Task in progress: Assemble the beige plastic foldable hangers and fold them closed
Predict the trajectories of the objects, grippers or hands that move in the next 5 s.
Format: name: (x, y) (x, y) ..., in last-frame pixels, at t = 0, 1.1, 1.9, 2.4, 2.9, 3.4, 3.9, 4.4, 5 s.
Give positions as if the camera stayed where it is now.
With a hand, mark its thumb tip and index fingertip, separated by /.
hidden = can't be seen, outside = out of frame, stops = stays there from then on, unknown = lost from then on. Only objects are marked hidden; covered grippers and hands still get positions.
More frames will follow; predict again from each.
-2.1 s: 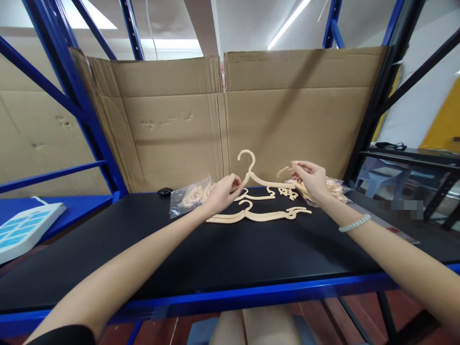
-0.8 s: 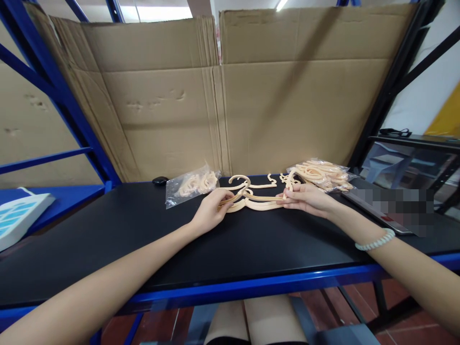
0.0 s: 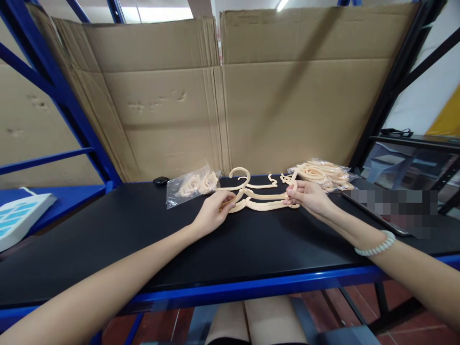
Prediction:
beige plastic foldable hanger: (244, 191) (248, 200) stops
beige plastic foldable hanger: (246, 185) (246, 185) (246, 185) (246, 185) (246, 186) (244, 178) (254, 153) (240, 183) (240, 190)
small beige hanger end piece: (293, 184) (296, 202) (296, 200) (298, 198) (298, 198) (298, 198) (298, 198) (298, 198) hidden
small beige hanger end piece: (272, 180) (272, 180) (272, 180) (272, 180) (272, 179) (272, 171) (301, 144) (292, 163) (288, 181)
left hand: (234, 203)/(236, 201) (228, 219)/(229, 215) (226, 207)/(229, 204) (219, 196)/(222, 196) (231, 188)/(233, 187) (233, 184)/(233, 187) (240, 160)/(241, 162) (224, 197)/(226, 194) (224, 200)/(226, 198)
right hand: (284, 192)/(289, 191) (298, 200)/(296, 197) (293, 197)/(296, 201) (292, 188)/(292, 191) (276, 181)/(269, 183) (275, 171)/(271, 172) (305, 143)/(302, 142) (289, 180)/(292, 177) (284, 189)/(286, 193)

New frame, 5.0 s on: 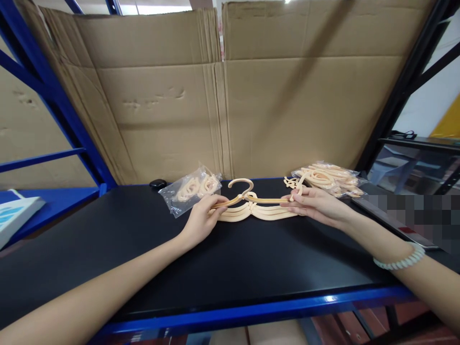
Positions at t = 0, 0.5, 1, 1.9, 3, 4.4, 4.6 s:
beige plastic foldable hanger: (243, 196) (244, 197) (244, 194) (248, 197) (256, 202) (255, 190) (255, 190)
small beige hanger end piece: (298, 188) (295, 186) (300, 187) (299, 187) (305, 204) (302, 194) hidden
left hand: (225, 206)/(228, 204) (226, 207)/(229, 205) (226, 207)/(229, 204) (227, 209)/(231, 206) (228, 220)/(230, 220) (245, 225)/(247, 206) (242, 234)/(250, 224)
right hand: (292, 196)/(293, 199) (291, 200)/(295, 202) (291, 198)/(297, 198) (291, 200)/(297, 202) (312, 206)/(310, 204) (291, 181)/(284, 180) unknown

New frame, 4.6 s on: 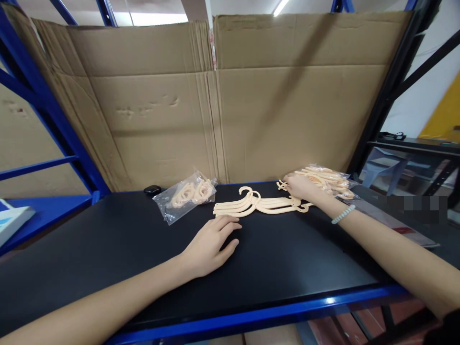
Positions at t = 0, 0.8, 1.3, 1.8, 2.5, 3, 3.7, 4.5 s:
beige plastic foldable hanger: (257, 207) (257, 207) (257, 207) (255, 207) (255, 205) (257, 200) (266, 192) (261, 190)
small beige hanger end piece: (286, 185) (290, 185) (245, 198) (214, 214) (193, 206) (196, 206) (200, 206) (192, 208)
left hand: (236, 241)/(243, 230) (234, 238)/(242, 230) (237, 225)/(238, 217) (230, 215)/(228, 220) (217, 208)/(213, 210) (216, 208)/(211, 212) (216, 209)/(210, 214) (214, 212)/(208, 211)

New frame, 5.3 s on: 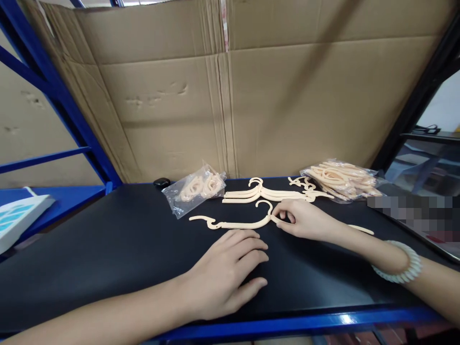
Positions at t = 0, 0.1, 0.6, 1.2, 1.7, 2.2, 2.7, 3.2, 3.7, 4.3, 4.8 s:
beige plastic foldable hanger: (259, 195) (259, 195) (259, 195) (259, 195) (259, 195) (259, 195) (259, 195) (260, 193) (273, 175) (279, 180) (274, 187)
small beige hanger end piece: (207, 221) (208, 221) (208, 220) (201, 231) stops
small beige hanger end piece: (296, 181) (296, 181) (296, 181) (296, 181) (293, 179) (290, 178) (236, 227) (215, 203) (201, 192) (206, 195) (204, 199)
left hand: (264, 281)/(271, 262) (262, 277)/(267, 249) (257, 257)/(253, 226) (261, 268)/(275, 247) (261, 274)/(280, 264) (263, 258)/(273, 251) (255, 226)/(253, 227) (233, 207)/(233, 212) (220, 194)/(214, 196) (224, 198)/(218, 204) (221, 207)/(214, 207)
right hand: (279, 222)/(274, 220) (282, 227)/(279, 220) (286, 221)/(284, 220) (306, 180)/(297, 182) (291, 181)/(287, 184) (286, 172)/(284, 171) (256, 229)/(258, 226) (281, 199)/(281, 199) (289, 188)/(285, 185) (291, 186)/(288, 186) (290, 188)/(285, 191)

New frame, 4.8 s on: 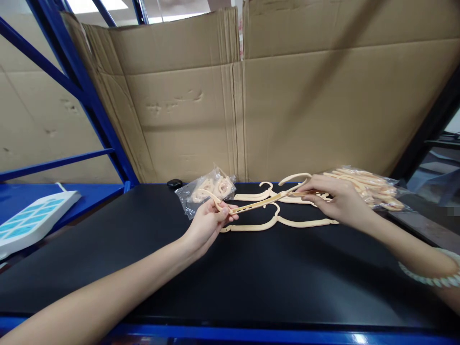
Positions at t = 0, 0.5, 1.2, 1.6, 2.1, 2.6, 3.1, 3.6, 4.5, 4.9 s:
beige plastic foldable hanger: (286, 193) (278, 178) (278, 216) stops
small beige hanger end piece: (216, 201) (207, 201) (217, 224) (219, 223) (222, 220) (216, 226) stops
left hand: (233, 210)/(226, 209) (230, 200)/(222, 202) (268, 277)/(279, 277) (267, 271)/(271, 254) (264, 263)/(271, 252) (262, 255)/(269, 249) (258, 251)/(267, 249) (259, 250)/(269, 250) (256, 241)/(265, 242) (253, 237)/(261, 239)
right hand: (303, 194)/(297, 197) (303, 193)/(297, 195) (308, 233)/(306, 235) (313, 230)/(308, 233) (310, 220)/(305, 222) (304, 211)/(300, 214) (309, 206)/(299, 210) (310, 202)/(297, 204) (322, 171)/(320, 173) (315, 188)/(311, 188)

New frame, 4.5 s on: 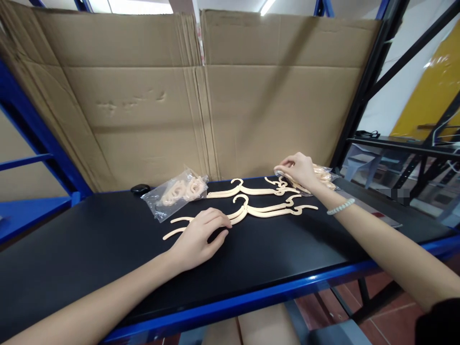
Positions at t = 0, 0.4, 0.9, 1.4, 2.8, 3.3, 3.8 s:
beige plastic foldable hanger: (240, 190) (240, 190) (240, 190) hidden (253, 176) (254, 180) (250, 184)
small beige hanger end piece: (275, 182) (273, 182) (261, 174) (214, 193) (179, 192) (181, 194) (180, 199)
left hand: (225, 231)/(233, 230) (223, 228)/(230, 229) (226, 232)/(234, 229) (227, 217)/(223, 216) (196, 194)/(192, 198) (200, 198)/(196, 201) (202, 203)/(192, 203)
right hand: (279, 167)/(279, 168) (277, 181)/(275, 182) (261, 177)/(259, 178) (213, 204)/(220, 205) (262, 184)/(259, 185) (265, 183)/(260, 184) (264, 186)/(257, 189)

